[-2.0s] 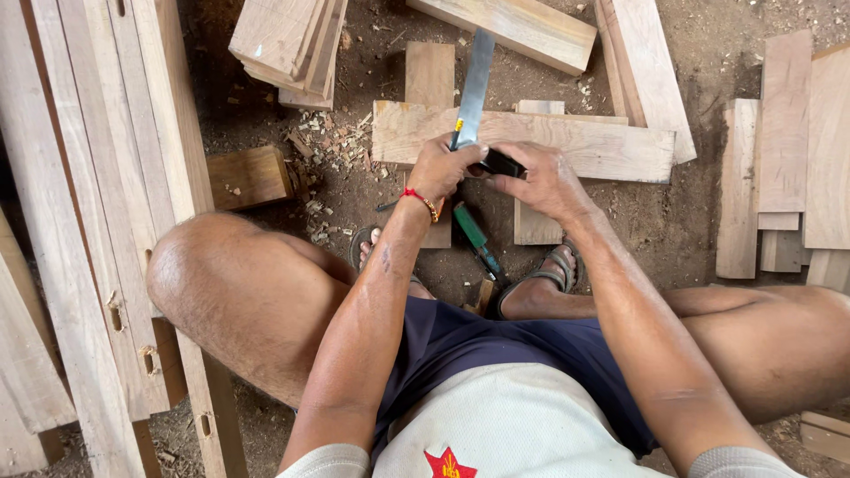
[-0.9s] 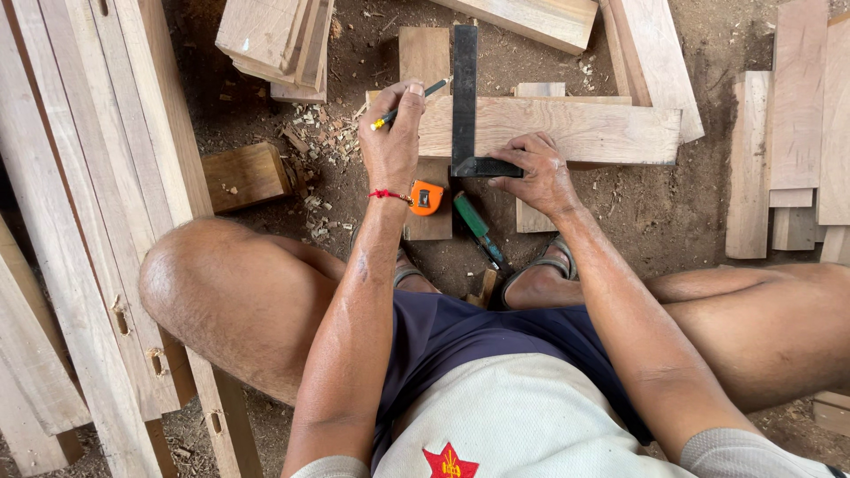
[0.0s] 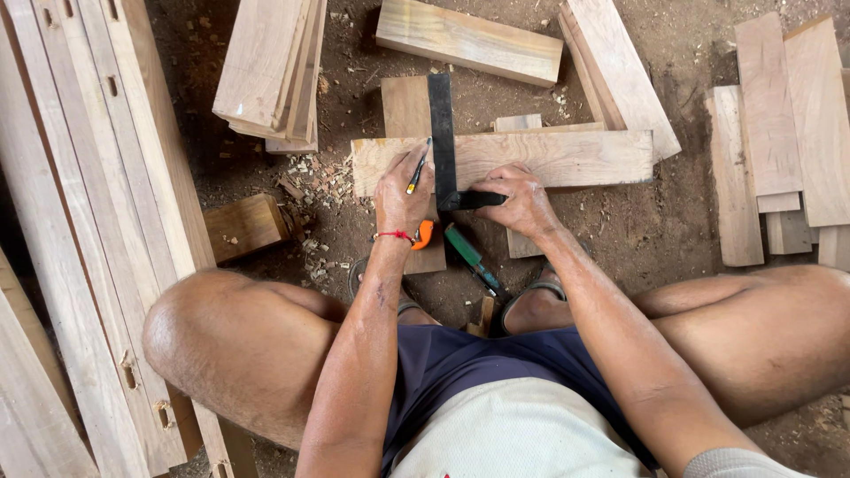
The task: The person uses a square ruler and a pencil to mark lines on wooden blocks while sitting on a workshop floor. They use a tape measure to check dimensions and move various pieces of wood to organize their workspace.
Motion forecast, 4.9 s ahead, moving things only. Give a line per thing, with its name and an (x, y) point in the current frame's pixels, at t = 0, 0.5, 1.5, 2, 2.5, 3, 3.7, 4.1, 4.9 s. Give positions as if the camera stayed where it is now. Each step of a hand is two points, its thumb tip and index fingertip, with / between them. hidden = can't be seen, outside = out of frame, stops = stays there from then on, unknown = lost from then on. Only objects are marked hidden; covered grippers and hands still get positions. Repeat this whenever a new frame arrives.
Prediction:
metal try square with black handle: (445, 157) (445, 155) (553, 144) (578, 139) (581, 139) (583, 136) (583, 136) (580, 140) (578, 183)
dark pencil with yellow end: (418, 167) (414, 214) (687, 203) (643, 243) (598, 243) (598, 230) (594, 226) (588, 180) (635, 216)
left hand: (428, 167)/(423, 145) (433, 216)/(426, 238) (518, 212)/(539, 174) (509, 212)/(548, 183) (510, 216)/(552, 186) (509, 213)/(550, 186) (509, 212)/(550, 187) (508, 214)/(549, 188) (502, 231)/(540, 225)
right hand: (481, 215)/(476, 186) (475, 218)/(474, 187) (654, 199)/(641, 199) (619, 228)/(605, 229) (587, 229)/(580, 222) (586, 217)/(587, 208) (583, 213)/(582, 206) (577, 169)/(582, 156) (620, 202)/(620, 195)

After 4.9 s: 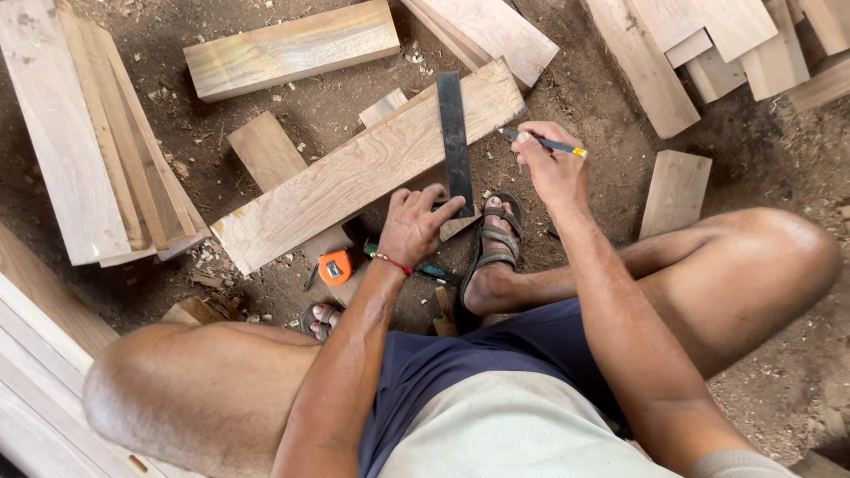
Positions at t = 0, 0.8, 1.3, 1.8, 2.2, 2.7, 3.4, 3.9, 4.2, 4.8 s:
metal try square with black handle: (456, 157) (483, 77) (491, 65) (494, 63) (493, 64) (466, 76) (436, 111) stops
dark pencil with yellow end: (545, 142) (603, 119) (577, 123) (566, 122) (542, 80) (556, 94) (436, 130) (358, 232) (343, 208) (341, 212)
orange tape measure: (335, 268) (335, 268) (335, 268) (335, 268) (335, 268) (335, 268) (366, 249) (356, 257) (301, 255) (268, 275)
left hand: (431, 222)/(460, 199) (477, 162)/(495, 113) (483, 158)/(504, 109) (488, 157)/(507, 108) (488, 153)/(504, 103) (464, 150)/(477, 110) (390, 267)/(354, 223) (366, 271)/(346, 256) (318, 264)/(297, 270) (281, 266)/(277, 263)
right hand: (522, 137)/(519, 128) (589, 112)/(584, 104) (565, 118)/(559, 112) (548, 119)/(548, 107) (527, 82)/(524, 66) (531, 83)/(523, 78) (399, 124)/(397, 112) (349, 251)/(337, 236) (333, 238)/(329, 227) (339, 226)/(332, 215)

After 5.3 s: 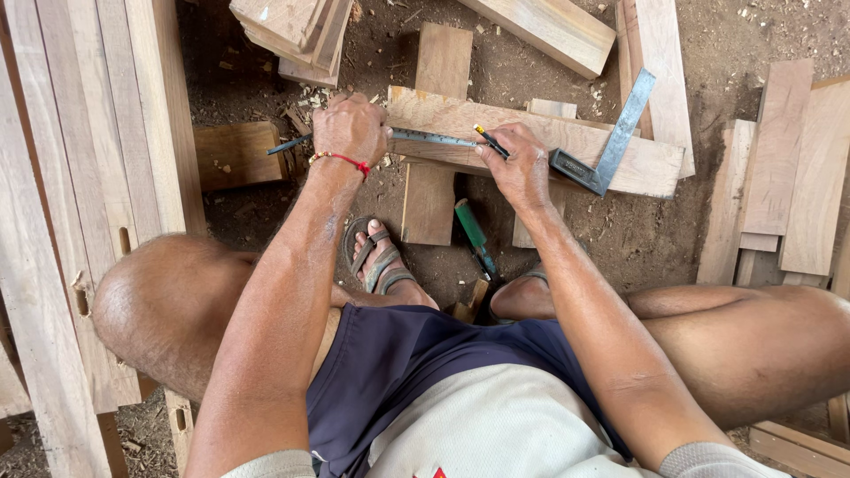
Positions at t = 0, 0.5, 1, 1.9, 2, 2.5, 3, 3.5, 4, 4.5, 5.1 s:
metal try square with black handle: (619, 142) (619, 142) (619, 142) (619, 142) (619, 142) (619, 142) (619, 142) (609, 143) (591, 122) (444, 121) (435, 118)
dark pencil with yellow end: (493, 142) (497, 137) (497, 156) (479, 162) (480, 162) (488, 156) (457, 151) (441, 75) (352, 55) (360, 66) (373, 71)
orange tape measure: (368, 131) (370, 131) (368, 130) (369, 130) (370, 130) (392, 168) (403, 242) stops
left hand: (389, 133)/(378, 128) (386, 131)/(372, 129) (388, 132)/(376, 127) (390, 133)/(378, 128) (389, 132)/(377, 126) (414, 127)/(413, 149) (444, 210)/(454, 182) (465, 78)/(462, 79) (366, 36)/(379, 43) (374, 51)/(388, 55) (391, 63)/(400, 61)
right hand: (478, 152)/(480, 139) (481, 151)/(485, 132) (472, 149)/(469, 153) (445, 153)/(443, 147) (445, 153)/(443, 147) (450, 150)/(448, 146) (455, 190)/(461, 196) (503, 174)/(516, 138) (525, 157)/(526, 136) (477, 197)/(486, 183) (463, 197)/(471, 163)

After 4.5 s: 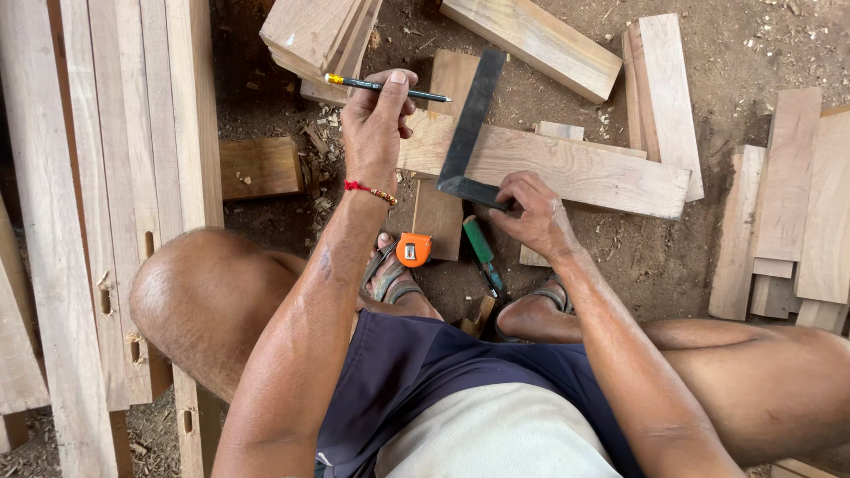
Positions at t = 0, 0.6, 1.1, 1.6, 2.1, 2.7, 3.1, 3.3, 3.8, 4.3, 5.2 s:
metal try square with black handle: (464, 141) (455, 138) (454, 140) (452, 138) (472, 173) (460, 109) (453, 123) (441, 123) (438, 118) (439, 88) outside
dark pencil with yellow end: (388, 89) (399, 94) (408, 100) (411, 119) (452, 176) (396, 101) (411, 111) (412, 117) (397, 150) (420, 114) (362, 81)
left hand: (402, 76)/(414, 79) (416, 86)/(424, 85) (424, 93)/(432, 90) (424, 114)/(427, 107) (467, 179)/(466, 159) (420, 102)/(417, 82) (426, 113)/(423, 88) (425, 117)/(424, 93) (408, 163)/(396, 163) (450, 146)/(448, 137) (394, 33)/(394, 19)
right hand: (494, 213)/(503, 200) (480, 213)/(489, 181) (482, 215)/(489, 183) (482, 211)/(487, 182) (499, 237)/(505, 209) (484, 182)/(492, 154) (480, 199)/(484, 170) (471, 195)/(476, 167) (465, 194)/(470, 164) (464, 165)/(469, 142) (457, 160)/(450, 141)

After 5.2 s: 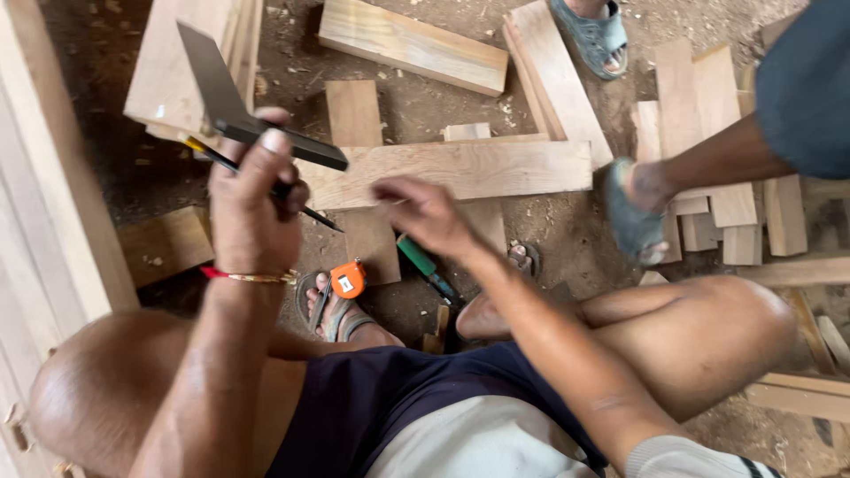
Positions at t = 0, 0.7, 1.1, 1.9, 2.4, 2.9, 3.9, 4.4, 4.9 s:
metal try square with black handle: (228, 106) (256, 118) (324, 146) (328, 146) (328, 142) (332, 143) (334, 144) (333, 139) (338, 88)
dark pencil with yellow end: (263, 182) (465, 191) (485, 201) (485, 203) (491, 201) (499, 198) (509, 185) (454, 174) (555, 126)
long pale wooden plank: (438, 174) (438, 174) (438, 174) (438, 174) (438, 174) (438, 174) (438, 174) (436, 175) (523, 95)
left hand: (278, 137)/(276, 119) (328, 140)/(307, 134) (359, 185)/(327, 173) (359, 192)/(333, 175) (361, 189)/(334, 172) (362, 189)/(335, 172) (361, 190)/(335, 169) (356, 175)/(336, 169) (376, 138)/(346, 114)
right hand: (379, 210)/(369, 190) (451, 196)/(459, 204) (456, 190)/(456, 182) (460, 192)/(455, 183) (460, 188)/(457, 186) (468, 185)/(468, 179) (477, 170)/(478, 166) (438, 218)/(436, 138) (518, 154)/(555, 94)

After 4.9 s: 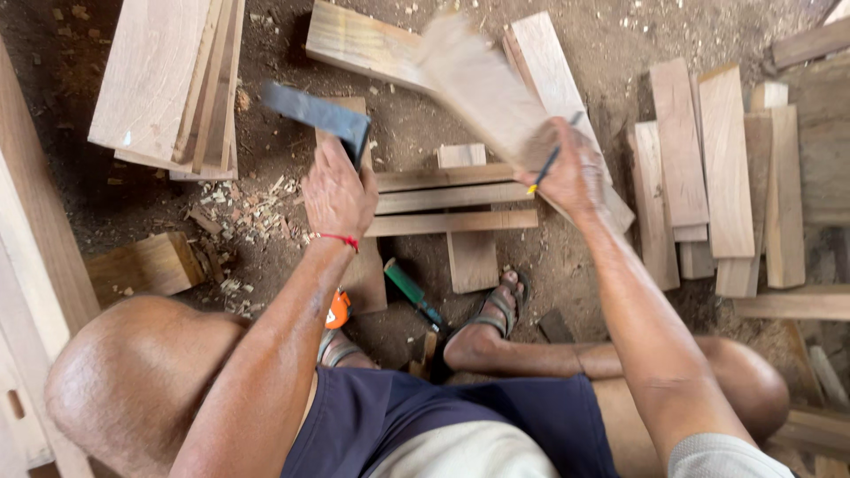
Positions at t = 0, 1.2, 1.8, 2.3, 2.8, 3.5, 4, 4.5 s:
metal try square with black handle: (327, 117) (273, 69) (218, 92) (166, 137) (178, 143) (250, 171) (250, 185) (265, 183)
dark pencil with yellow end: (552, 155) (437, 92) (469, 166) (451, 203) (452, 207) (459, 220) (460, 201) (476, 209)
long pale wooden plank: (521, 122) (548, 106) stops
wooden block with yellow-gray streaks: (385, 50) (381, 75) (351, 166) (388, 224) (403, 215) (417, 215) (417, 211) (435, 196)
left hand: (366, 167)/(335, 143) (298, 89)/(283, 90) (252, 109)/(237, 108) (221, 150)/(203, 145) (229, 156)/(207, 153) (291, 190)/(256, 188) (292, 201)/(264, 194) (297, 193)/(281, 194)
right hand: (515, 182)/(553, 122) (415, 119)/(431, 68) (445, 202)/(455, 139) (436, 239)/(438, 190) (424, 234)/(435, 184) (436, 240)/(440, 204) (435, 224)/(442, 181) (468, 201)/(467, 197)

